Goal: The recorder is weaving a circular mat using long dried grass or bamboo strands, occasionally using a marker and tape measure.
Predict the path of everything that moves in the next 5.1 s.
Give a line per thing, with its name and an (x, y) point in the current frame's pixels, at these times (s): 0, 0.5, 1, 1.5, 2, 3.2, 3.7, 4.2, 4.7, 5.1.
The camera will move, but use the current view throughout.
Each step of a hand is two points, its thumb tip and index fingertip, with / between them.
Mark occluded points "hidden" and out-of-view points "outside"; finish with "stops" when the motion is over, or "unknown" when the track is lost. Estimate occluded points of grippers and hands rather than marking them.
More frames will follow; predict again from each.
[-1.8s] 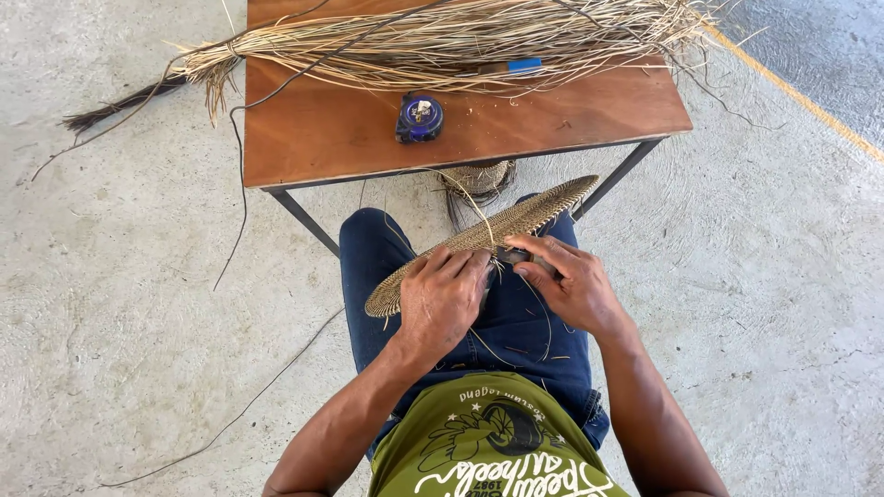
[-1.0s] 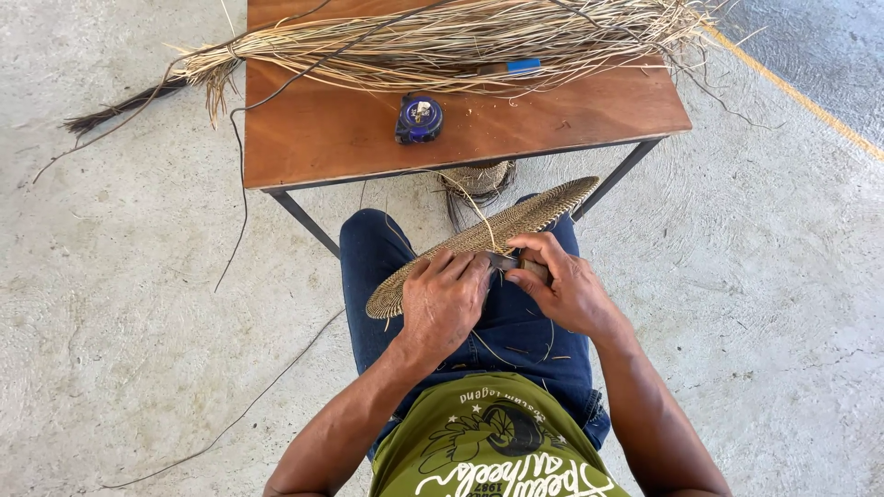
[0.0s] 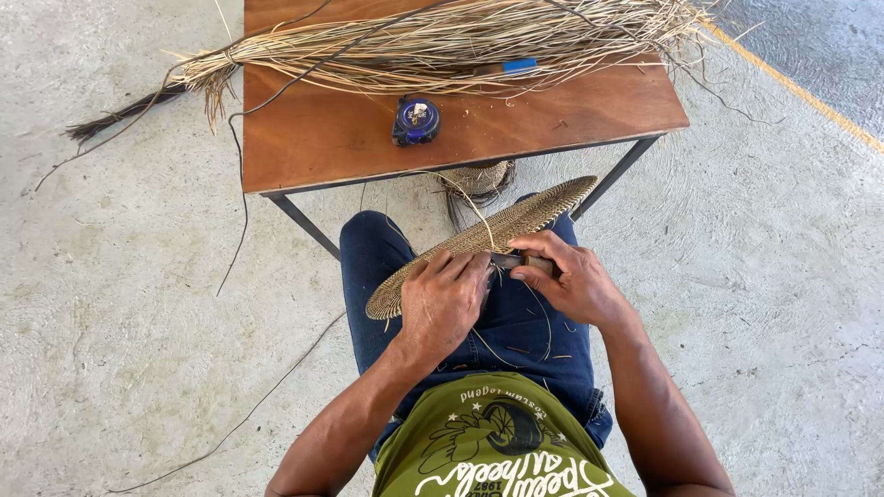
oval woven mat: (481, 239) (482, 238) (481, 235) (482, 233) (479, 235) (483, 235) (486, 237) (483, 233) (483, 245) (450, 262)
small knife with white-banded handle: (530, 262) (538, 258) (535, 259) (528, 259) (566, 236) (541, 254) (550, 258) (644, 234) (640, 248) (636, 240)
pale weaving strand: (486, 225) (486, 225) (486, 225) (486, 225) (486, 225) (486, 225) (486, 225) (483, 225) (454, 234) (373, 336)
left hand: (487, 274)/(484, 255) (489, 275)/(486, 255) (485, 269)/(484, 247) (487, 267)/(485, 247) (481, 265)/(479, 245) (490, 268)/(488, 248) (496, 274)/(492, 253) (479, 261)/(477, 239) (441, 260)/(446, 242) (312, 300)/(319, 280)
right hand: (515, 276)/(517, 242) (523, 269)/(515, 239) (520, 270)/(528, 225) (510, 267)/(525, 236) (543, 254)/(544, 230) (522, 268)/(522, 239) (537, 270)/(525, 240) (636, 236)/(651, 194) (606, 243)/(609, 228) (609, 228)/(610, 217)

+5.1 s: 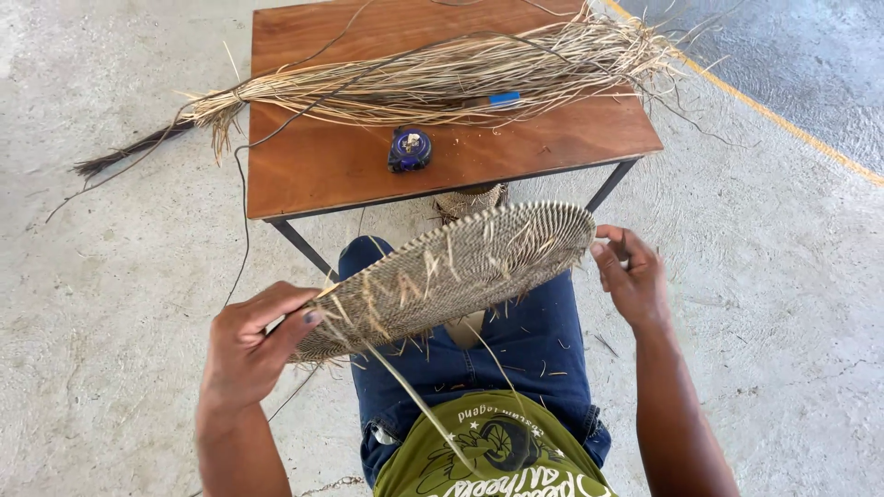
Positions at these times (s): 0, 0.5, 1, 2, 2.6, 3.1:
oval woven mat: (445, 277) (455, 279) (460, 278) (453, 325) (444, 319) (444, 319)
small knife with white-banded handle: (620, 255) (638, 245) (651, 246) (609, 274) (615, 262) (638, 247)
long dark weaving strand: (303, 112) (303, 112) (303, 112) (303, 112) (291, 120) (309, 137)
pale weaving strand: (373, 348) (400, 326) (407, 307) (417, 317) (404, 310) (404, 310)
left hand: (315, 316)/(321, 296) (356, 289)/(366, 276) (376, 275)/(381, 259) (383, 372)/(394, 358) (298, 156)/(299, 149) (303, 143)/(313, 137)
right hand: (595, 245)/(595, 234) (610, 232)/(601, 232) (624, 226)/(617, 220) (585, 266)/(582, 264) (593, 249)/(587, 248) (613, 229)/(603, 225)

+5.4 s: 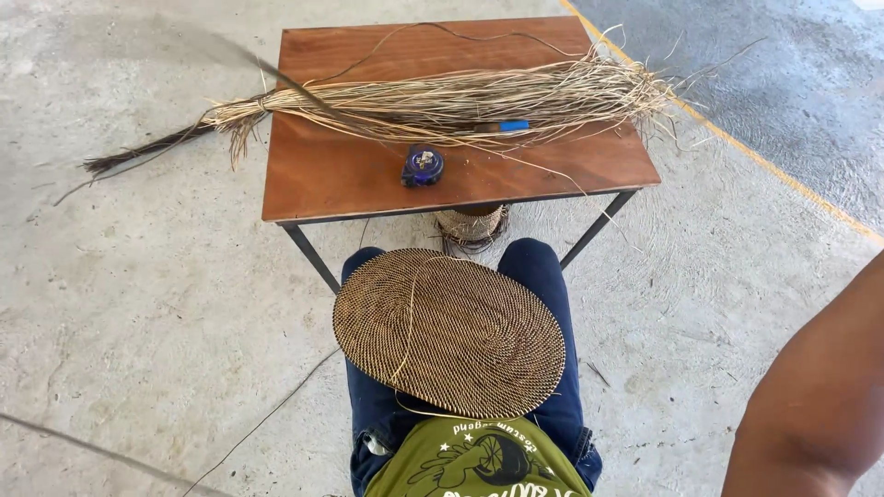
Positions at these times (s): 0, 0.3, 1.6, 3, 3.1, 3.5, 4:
small knife with white-banded handle: hidden (800, 231) (504, 321) (568, 258) (567, 264) (554, 266) (537, 261)
long dark weaving strand: hidden (75, 432) (179, 361) (187, 430) (195, 427) (188, 445) (167, 465)

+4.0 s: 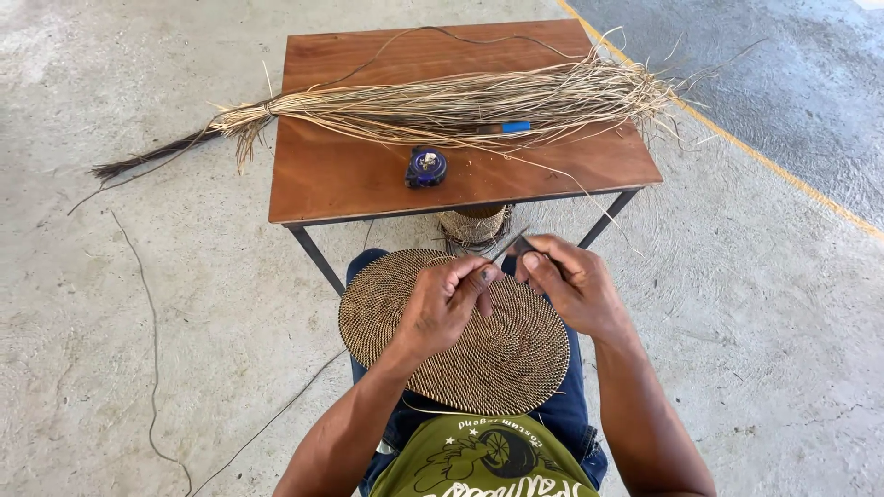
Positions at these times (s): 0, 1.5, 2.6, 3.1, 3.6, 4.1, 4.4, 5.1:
small knife with white-banded handle: (539, 258) (520, 292) (519, 296) (669, 239) (517, 298) (589, 247) (511, 224) (500, 180)
long dark weaving strand: (171, 460) (181, 456) (189, 450) (190, 460) (185, 455) (164, 472) (147, 489) outside
left hand: (488, 270)/(499, 278) (482, 299)/(493, 317) (479, 314)/(482, 332) (440, 323)/(451, 338) (467, 322)/(467, 344) (408, 343)/(421, 355) (390, 334)/(400, 318) (359, 327)/(363, 309)
right hand: (529, 257)/(515, 254) (506, 296)/(506, 269) (508, 298)/(513, 281) (685, 206)/(691, 205) (507, 302)/(507, 286) (579, 250)/(573, 236) (492, 228)/(492, 203) (480, 189)/(489, 158)

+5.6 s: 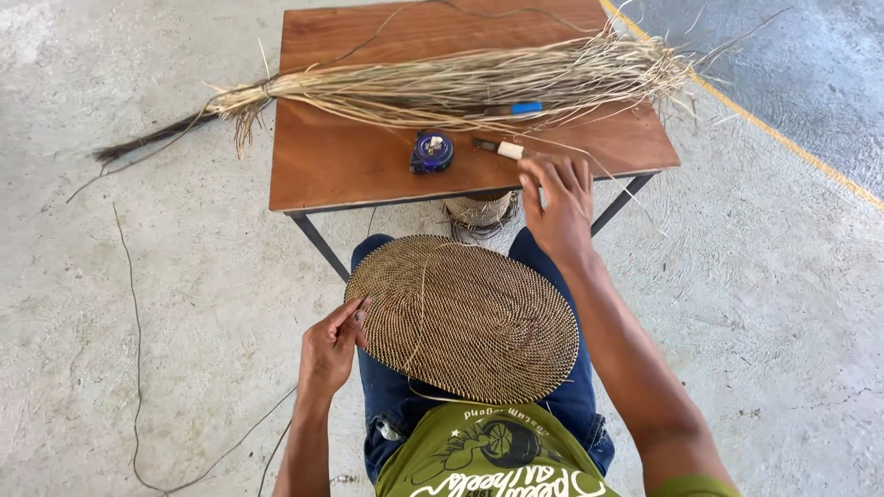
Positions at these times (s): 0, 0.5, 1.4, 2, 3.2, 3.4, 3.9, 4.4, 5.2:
oval woven mat: (461, 319) (461, 319) (490, 284) (496, 262) (443, 317) (437, 320) (389, 290) (488, 187) (468, 261)
long dark weaving strand: (152, 485) (107, 478) (181, 450) (179, 441) (227, 267) (223, 208) (129, 234) (206, 346) (213, 308)
pale weaving strand: (421, 308) (421, 308) (448, 237) (561, 221) (467, 344) (462, 346) (417, 295) (490, 176) (483, 241)
left hand: (361, 314)/(363, 298) (366, 326)/(370, 308) (393, 271)/(398, 251) (386, 237)/(390, 217) (433, 280)/(454, 273) (425, 277)/(452, 270) (262, 207)/(271, 199) (108, 239)/(103, 229) (378, 197)/(369, 176)
right hand: (523, 178)/(523, 163) (568, 402)/(533, 351) (590, 290)/(591, 273) (594, 248)/(602, 234) (429, 202)/(374, 205) (415, 232)/(366, 222) (375, 162)/(360, 142) (640, 125)/(663, 106) (562, 252)/(571, 242)

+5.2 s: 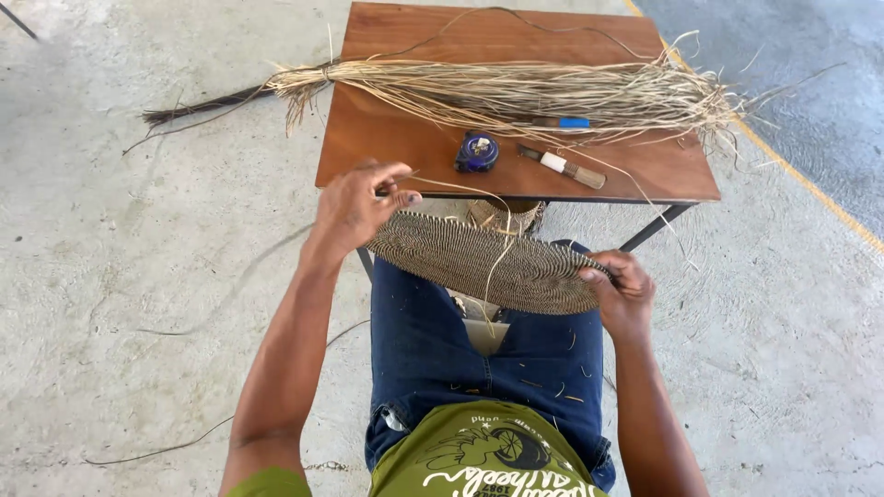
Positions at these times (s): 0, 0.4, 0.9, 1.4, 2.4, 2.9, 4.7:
long dark weaving strand: (242, 276) (249, 315) (304, 258) (279, 255) (269, 259) (266, 259) (284, 258)
pale weaving strand: (506, 248) (508, 256) (519, 261) (520, 257) (601, 233) (718, 288) (517, 362)
left hand: (413, 191)/(406, 170) (466, 214)/(454, 208) (494, 246)/(497, 231) (484, 250)/(499, 236) (503, 242)/(504, 236) (498, 248)/(502, 229) (502, 268)/(497, 245)
right hand: (583, 269)/(593, 260) (585, 276)/(593, 267) (593, 241)/(592, 233) (520, 235)/(515, 231) (658, 227)/(662, 226) (866, 227)/(876, 234) outside

